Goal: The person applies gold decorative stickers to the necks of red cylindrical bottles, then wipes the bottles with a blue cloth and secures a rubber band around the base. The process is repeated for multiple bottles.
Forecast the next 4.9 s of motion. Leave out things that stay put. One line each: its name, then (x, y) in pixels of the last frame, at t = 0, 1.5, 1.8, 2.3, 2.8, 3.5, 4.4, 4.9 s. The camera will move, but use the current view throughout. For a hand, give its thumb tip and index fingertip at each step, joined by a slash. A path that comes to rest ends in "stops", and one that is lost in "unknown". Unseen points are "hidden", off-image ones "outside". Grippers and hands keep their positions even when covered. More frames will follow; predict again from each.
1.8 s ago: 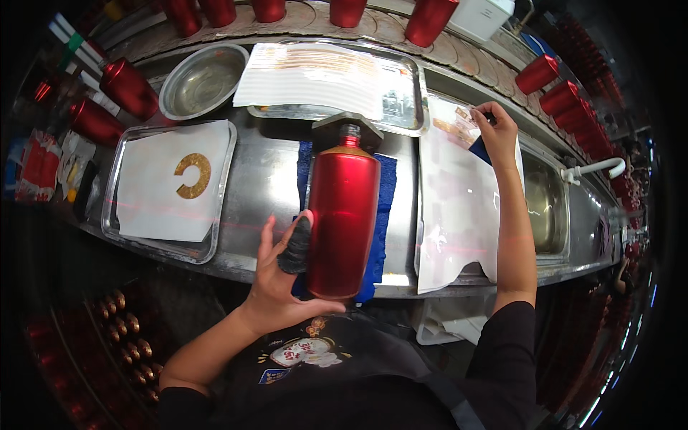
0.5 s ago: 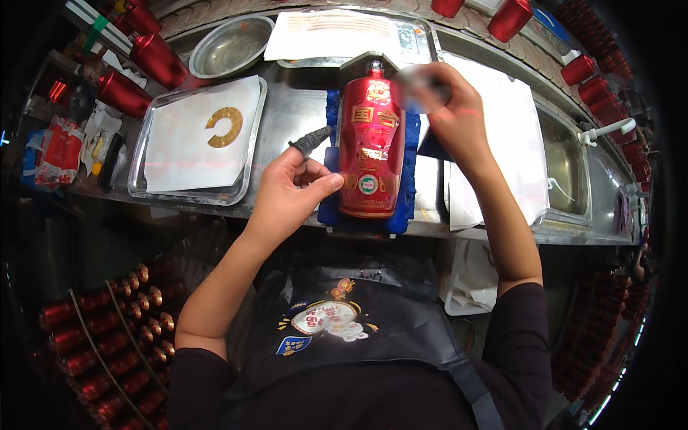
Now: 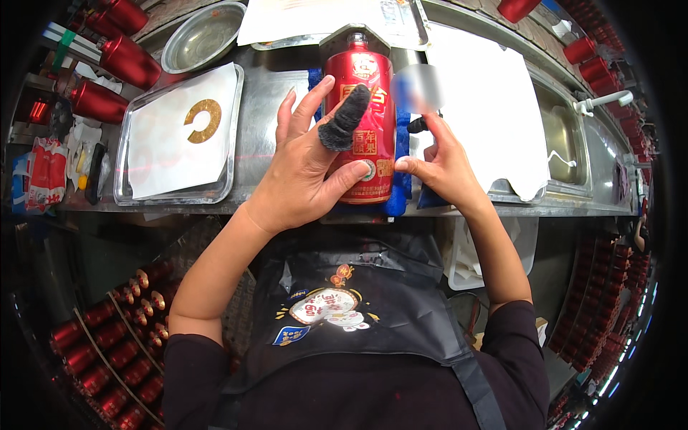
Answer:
left hand: (364, 172)/(367, 105) (349, 177)/(336, 109) (353, 189)/(347, 119) (356, 176)/(349, 110) (341, 158)/(328, 93) (345, 170)/(332, 99) (360, 181)/(355, 110) (361, 180)/(355, 109)
right hand: (393, 162)/(414, 96) (379, 160)/(381, 94) (380, 160)/(381, 91) (373, 149)/(372, 82) (390, 148)/(390, 90) (386, 179)/(385, 106) (385, 164)/(384, 96) (380, 161)/(377, 87)

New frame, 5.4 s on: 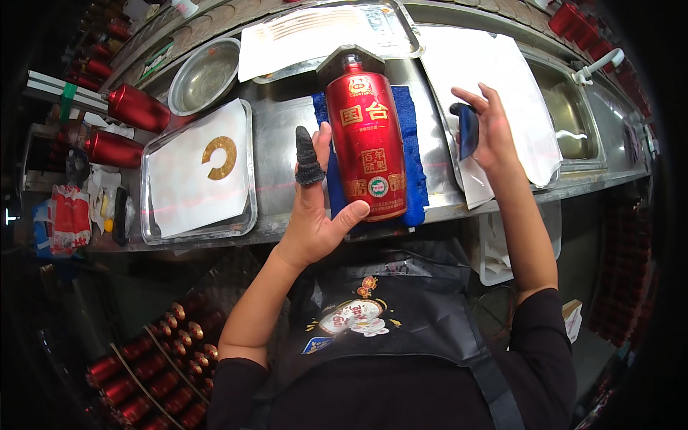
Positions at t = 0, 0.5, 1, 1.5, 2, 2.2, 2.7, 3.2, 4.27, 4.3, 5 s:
blue scraper card: (467, 133) (371, 46) (385, 126) (366, 178) (374, 120) (369, 177) (414, 193) (411, 196) (327, 245) (341, 230) (384, 178)
clear label decal with gold characters: (370, 140) (375, 143) (375, 146) (364, 136) (364, 144) (359, 141) (336, 144) (388, 143) (386, 139) (386, 139) (378, 138)
left hand: (371, 209)/(324, 133) (377, 219)/(327, 143) (376, 213)/(327, 144) (337, 197)/(308, 145) (382, 218)/(328, 134) (386, 218)/(326, 135) (379, 221)/(318, 141) (381, 211)/(351, 141) (359, 215)/(300, 164) (355, 216)/(294, 165) (382, 214)/(328, 150)
right hand: (459, 83)/(438, 86) (356, 49)/(348, 27) (371, 119)/(374, 94) (381, 207)/(380, 201) (369, 126)/(375, 112) (382, 183)/(370, 182) (410, 185)/(420, 176) (396, 188)/(405, 176) (361, 220)/(340, 214) (359, 234)/(337, 231) (382, 185)/(384, 169)

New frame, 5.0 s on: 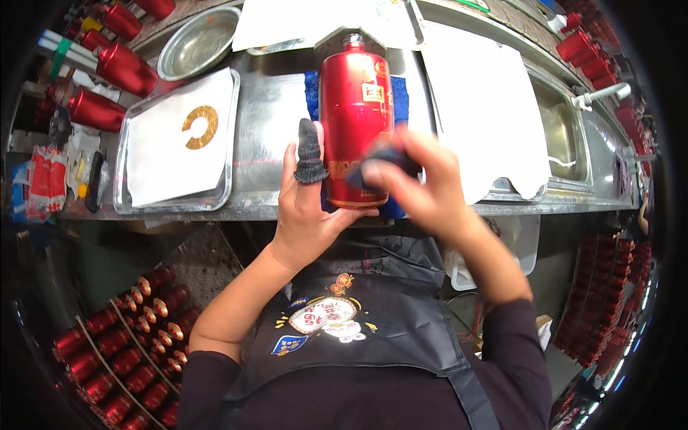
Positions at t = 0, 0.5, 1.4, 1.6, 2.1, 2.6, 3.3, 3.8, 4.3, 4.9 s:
red cylindrical bottle: (356, 124) (357, 129) (351, 126) (351, 126) (351, 127) (348, 126) (359, 127) (370, 117) (308, 175) (148, 273)
blue scraper card: (378, 168) (404, 60) (430, 177) (419, 182) (411, 194) (383, 190) (418, 85) (479, 188) (377, 229) (403, 207)
clear label decal with gold characters: (378, 125) (363, 125) (346, 120) (347, 120) (347, 118) (345, 119) (356, 123) (372, 109) (317, 161) hidden
left hand: (371, 207)/(322, 129) (360, 211)/(328, 140) (361, 210)/(331, 136) (370, 208)/(335, 139) (383, 209)/(350, 148) (347, 216)/(315, 132) (322, 166)/(322, 113) (338, 33)/(337, 54) (246, 104)/(248, 94) (145, 267)/(142, 275)
right hand: (375, 175)/(380, 158) (396, 77)/(401, 56) (429, 173)/(432, 159) (424, 178)/(430, 155) (419, 189)/(420, 166) (378, 185)/(396, 166) (410, 70)/(421, 56) (472, 159)/(466, 143) (343, 246)/(339, 164) (370, 169)/(352, 110)

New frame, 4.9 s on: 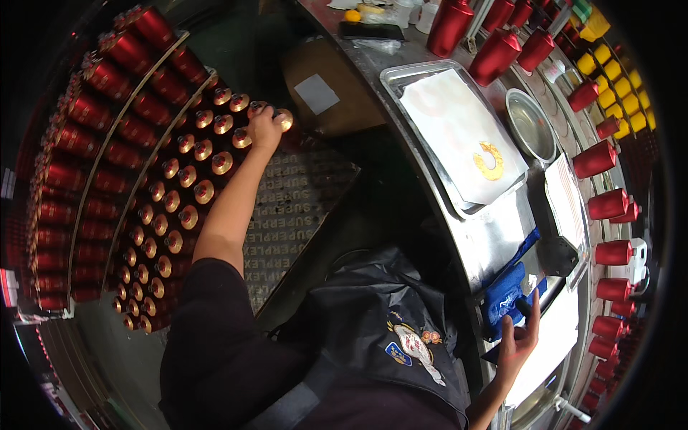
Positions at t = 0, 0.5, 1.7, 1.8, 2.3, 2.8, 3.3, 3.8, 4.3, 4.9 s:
red cylindrical bottle: (449, 27) (449, 27) (494, 90) (505, 121) (543, 207) (543, 232) (529, 231) (536, 233) stops
gold C-shaped sticker: (493, 157) (493, 157) (493, 157) (493, 157) (493, 157) (493, 157) (474, 149) (448, 131) (419, 94) (416, 81)
blue scraper card: (495, 353) (498, 346) (511, 320) (519, 314) hidden hidden hidden hidden (519, 318) (514, 306)
left hand: (284, 115)/(272, 114) (281, 126)/(271, 122) (480, 28)/(484, 47) (498, 53)/(501, 73) (549, 212)/(550, 168) (515, 258)/(525, 208) (455, 158)/(449, 113) (427, 106)/(409, 69) (402, 60)/(398, 47) (404, 59)/(402, 45)
right hand: (508, 320)/(540, 292) (512, 320)/(539, 296) (515, 297)/(536, 278) (514, 295)/(536, 274) (511, 259)/(545, 236) (508, 243)/(545, 215) (510, 258)/(532, 214) (508, 273)/(546, 226) (521, 296)/(546, 273) (507, 287)/(540, 267)

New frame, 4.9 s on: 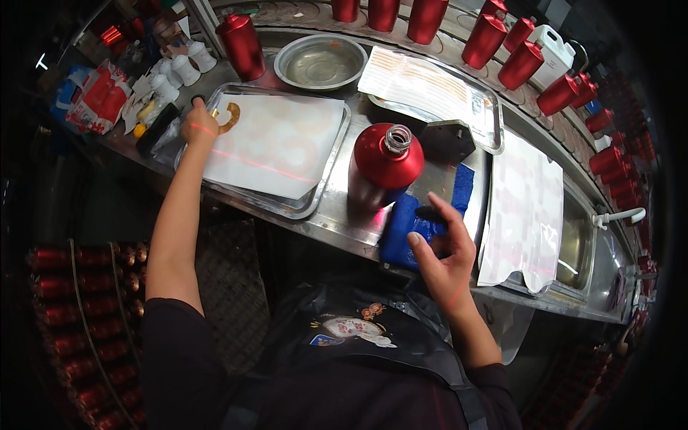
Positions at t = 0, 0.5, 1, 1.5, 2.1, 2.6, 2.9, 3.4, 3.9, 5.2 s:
red cylindrical bottle: (384, 167) (377, 165) (375, 158) (375, 158) (375, 158) (373, 157) (373, 155) (373, 157) (371, 160) (362, 174)
gold C-shaped sticker: (230, 120) (239, 132) (326, 210) (392, 214) (396, 172) (390, 175) (388, 173) (388, 174) (382, 174) (363, 187)
blue scraper card: (434, 254) (398, 280) (358, 306) (421, 259) (429, 204) (420, 207) (418, 204) (420, 210) hidden hidden
left hand: (207, 115)/(197, 105) (224, 115)/(207, 114) (303, 195)/(286, 156) (354, 198)/(323, 151) (353, 161)/(322, 114) (360, 164)/(339, 119) (362, 163)/(339, 123) (372, 172)/(341, 125) (373, 197)/(344, 148) (375, 218)/(351, 131)
right hand: (409, 242)/(436, 190) (368, 204)/(400, 145) (338, 259)/(328, 228) (426, 201)/(429, 163) (420, 148)/(433, 104) (400, 160)/(425, 104) (399, 161)/(426, 104) (401, 162)/(421, 103) (395, 162)/(420, 101) (389, 153)/(398, 95)

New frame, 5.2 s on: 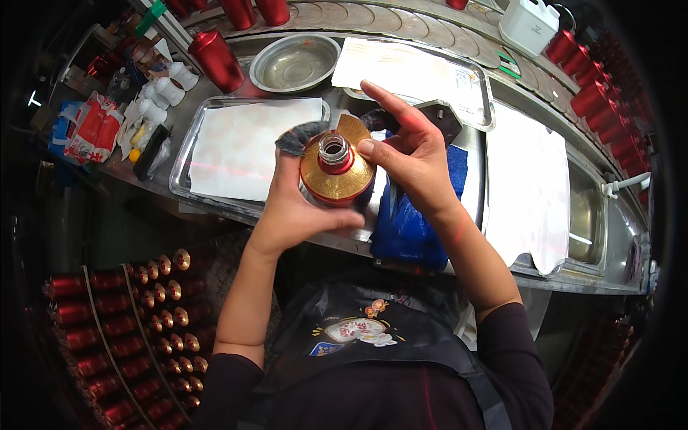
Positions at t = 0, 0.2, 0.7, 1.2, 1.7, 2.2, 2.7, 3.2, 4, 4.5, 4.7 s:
red cylindrical bottle: (338, 172) (332, 170) (332, 174) (332, 177) (332, 177) (334, 175) (333, 177) (347, 178) (354, 169) (359, 171) (364, 171)
gold C-shaped sticker: (339, 185) (334, 183) (348, 186) (351, 191) (353, 187) (344, 192) (334, 194) (340, 188) (344, 177) (351, 180) (354, 181)
blue scraper card: hidden hidden hidden hidden hidden (395, 177) (399, 160) (362, 188) (355, 189) (366, 189) (367, 190)
left hand: (356, 215)/(322, 129) (354, 211)/(321, 136) (334, 185)/(330, 135) (336, 191)/(334, 141) (338, 188)/(332, 137) (342, 203)/(330, 137) (347, 221)/(334, 139) (362, 211)/(340, 144) (388, 190)/(334, 152) (379, 205)/(333, 139) (385, 222)/(349, 144)
right hand: (360, 147)/(363, 85) (362, 153)/(365, 90) (364, 169)/(364, 130) (356, 177)/(355, 148) (364, 161)/(358, 149) (373, 178)/(385, 152) (384, 163)/(387, 140) (377, 202)/(360, 194) (375, 203)/(349, 188) (377, 197)/(363, 189) (377, 201)/(362, 190)

